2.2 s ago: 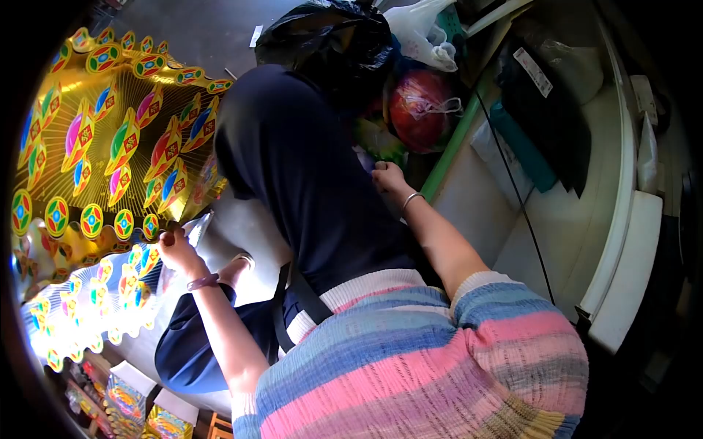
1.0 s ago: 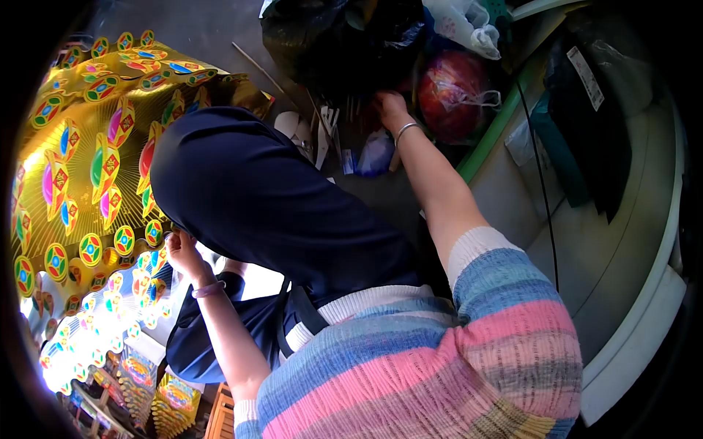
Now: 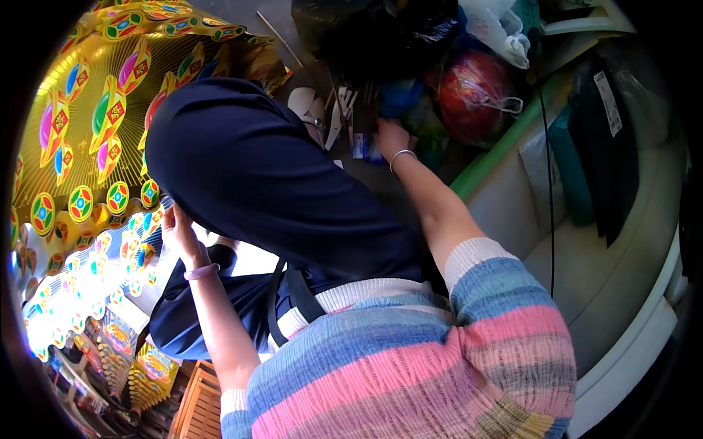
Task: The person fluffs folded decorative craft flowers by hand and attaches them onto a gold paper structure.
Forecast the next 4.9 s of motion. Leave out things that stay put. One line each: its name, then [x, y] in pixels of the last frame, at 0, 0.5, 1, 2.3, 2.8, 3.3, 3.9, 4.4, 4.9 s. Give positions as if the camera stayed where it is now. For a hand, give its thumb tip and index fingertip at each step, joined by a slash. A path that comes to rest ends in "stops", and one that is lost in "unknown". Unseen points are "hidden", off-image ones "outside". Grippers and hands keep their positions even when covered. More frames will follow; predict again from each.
purple and white craft flower with pink center: [375, 147] [409, 120] hidden [197, 435] [125, 310] outside [122, 423] [113, 401] [98, 393]
folded purple and white craft flower: hidden [412, 122] [412, 231] [391, 97] [417, 134] [417, 134] hidden hidden hidden
left hand: [173, 202]/[179, 201] [172, 215]/[178, 214] [309, 262]/[254, 215] [207, 164]/[217, 124] [131, 224]/[121, 211] [136, 280]/[140, 259] [182, 278]/[183, 272] [180, 267]/[179, 259] [144, 265]/[145, 263]
right hand: [377, 134]/[378, 124] [411, 94]/[410, 92] [355, 107]/[338, 90] [454, 65]/[433, 45] [406, 84]/[411, 74] [148, 235]/[122, 207] [137, 271]/[114, 256] [107, 273]/[90, 268] [116, 282]/[106, 293]

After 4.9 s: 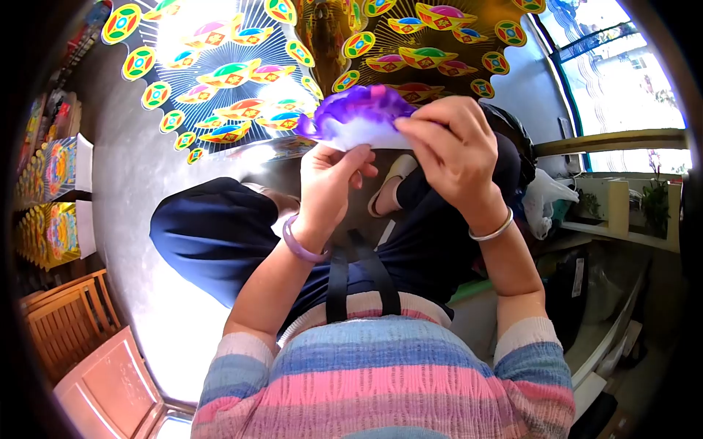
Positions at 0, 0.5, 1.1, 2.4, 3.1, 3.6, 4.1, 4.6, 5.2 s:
purple and white craft flower with pink center: [358, 119] [346, 139] [350, 133] [371, 152] [373, 152] [385, 168] [378, 180] [398, 187] [392, 191]
left hand: [364, 146]/[365, 146] [349, 143]/[348, 118] [343, 142]/[346, 123] [366, 158]/[356, 154] [357, 164]/[352, 158] [358, 167]/[369, 164] [346, 169]/[357, 165] [365, 177]/[375, 176] [363, 181]/[372, 178]
right hand: [415, 133]/[409, 124] [389, 135]/[386, 106] [393, 134]/[394, 133] [383, 149]/[383, 131] [393, 160]/[394, 144] [404, 172]/[398, 151] [393, 174]/[391, 161] [413, 180]/[411, 166] [402, 182]/[402, 172]

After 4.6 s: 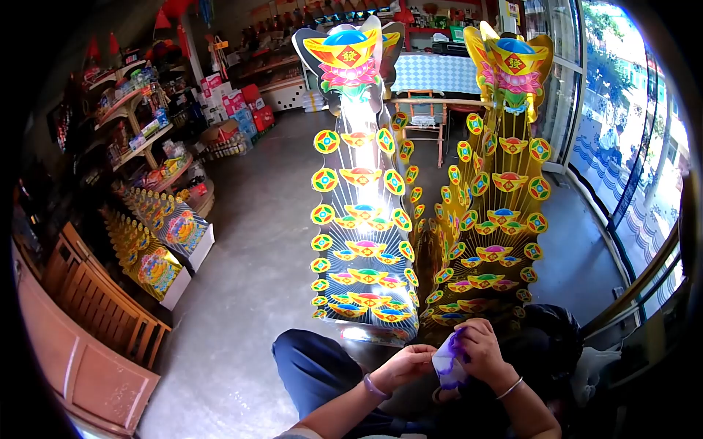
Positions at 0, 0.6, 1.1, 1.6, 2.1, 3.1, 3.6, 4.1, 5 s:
purple and white craft flower with pink center: [451, 359] [447, 360] [440, 353] [421, 348] [435, 350] [458, 352] [455, 345] [448, 349] [421, 366]
left hand: [434, 353]/[440, 354] [432, 354]/[438, 354] [424, 356]/[431, 355] [406, 347]/[415, 342] [418, 350]/[424, 345] [440, 352]/[442, 352] [442, 345]/[441, 342] [431, 344]/[434, 342] [425, 350]/[434, 336]
right hand: [460, 353]/[459, 344] [453, 353]/[453, 346] [443, 355]/[441, 345] [418, 353]/[412, 344] [431, 353]/[426, 339] [465, 348]/[468, 338] [463, 344]/[465, 332] [449, 349]/[446, 342] [446, 347]/[439, 336]

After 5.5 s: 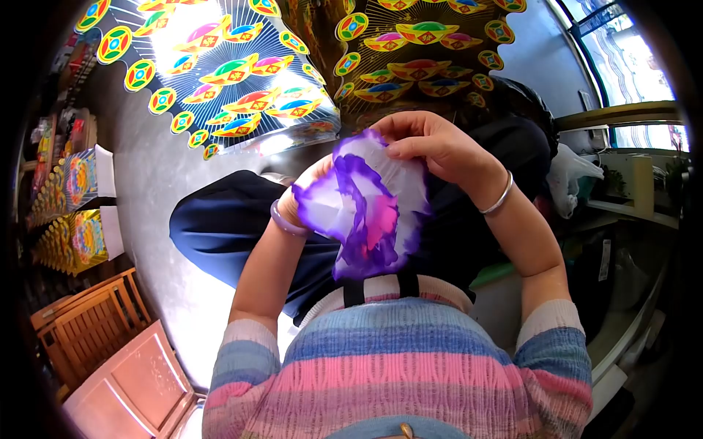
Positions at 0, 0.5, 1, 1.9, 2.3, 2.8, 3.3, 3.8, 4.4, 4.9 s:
purple and white craft flower with pink center: [362, 205] [344, 115] [351, 171] [347, 180] [362, 178] [358, 161] [334, 147] [329, 150] [366, 162] [425, 136]
left hand: [339, 165]/[367, 144] [348, 136]/[344, 134] [365, 144]/[379, 112] [344, 156]/[367, 120] [380, 169]/[378, 136] [381, 155]/[375, 122] [310, 137]/[339, 115] [315, 145]/[340, 124] [347, 155]/[359, 138] [391, 151]/[397, 140]
right hand: [387, 146]/[368, 138] [376, 153]/[382, 125] [403, 171]/[402, 151] [396, 155]/[378, 139] [398, 164]/[393, 146] [390, 148]/[385, 128] [394, 134]/[381, 109] [409, 152]/[391, 135] [396, 156]/[388, 137] [398, 146]/[390, 145]

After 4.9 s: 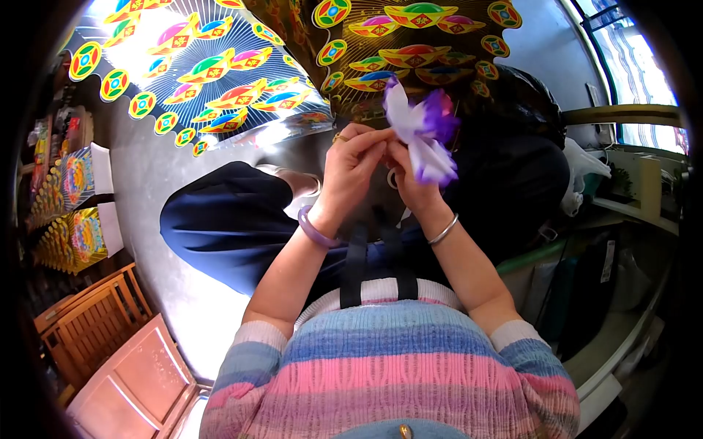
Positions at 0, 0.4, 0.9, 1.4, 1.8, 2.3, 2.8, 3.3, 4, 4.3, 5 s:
purple and white craft flower with pink center: [421, 132] [428, 112] [392, 116] [386, 114] [385, 113] [384, 113] [378, 109] [347, 112] [363, 99] [362, 99] [380, 104]
left hand: [383, 148]/[389, 137] [343, 136]/[339, 126] [332, 114]/[328, 107] unknown
right hand: [390, 143]/[382, 141] [396, 124]/[394, 119] [361, 113]/[360, 111] [352, 111]/[352, 108] [351, 111]/[349, 108] [351, 112]/[349, 108] [343, 111]/[345, 107] [343, 120]/[343, 110] [342, 114]/[346, 109] [339, 111]/[346, 110] [351, 110]/[350, 110]

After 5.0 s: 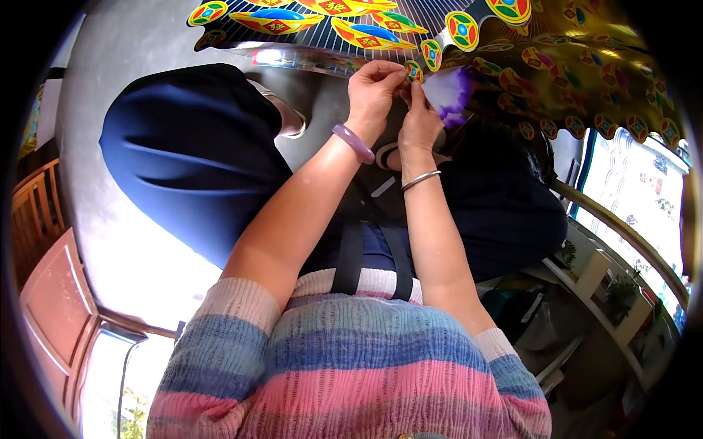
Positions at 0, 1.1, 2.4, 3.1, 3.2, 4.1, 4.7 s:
purple and white craft flower with pink center: [447, 97] [510, 133] [499, 233] [514, 237] [519, 241] stops
yellow craft flower: hidden hidden hidden hidden [490, 224] [533, 196] [534, 196]
left hand: [404, 72]/[402, 68] [403, 76]/[412, 69] [331, 90]/[336, 69] [338, 100]/[341, 87] [341, 97]/[343, 86] [500, 220]/[499, 204] [496, 203]/[498, 193]
right hand: [415, 83]/[411, 80] [476, 101]/[479, 101] [473, 230]/[476, 229] [482, 220]/[480, 224] [489, 228]/[485, 229] [515, 262]/[521, 261] [573, 232]/[590, 214]

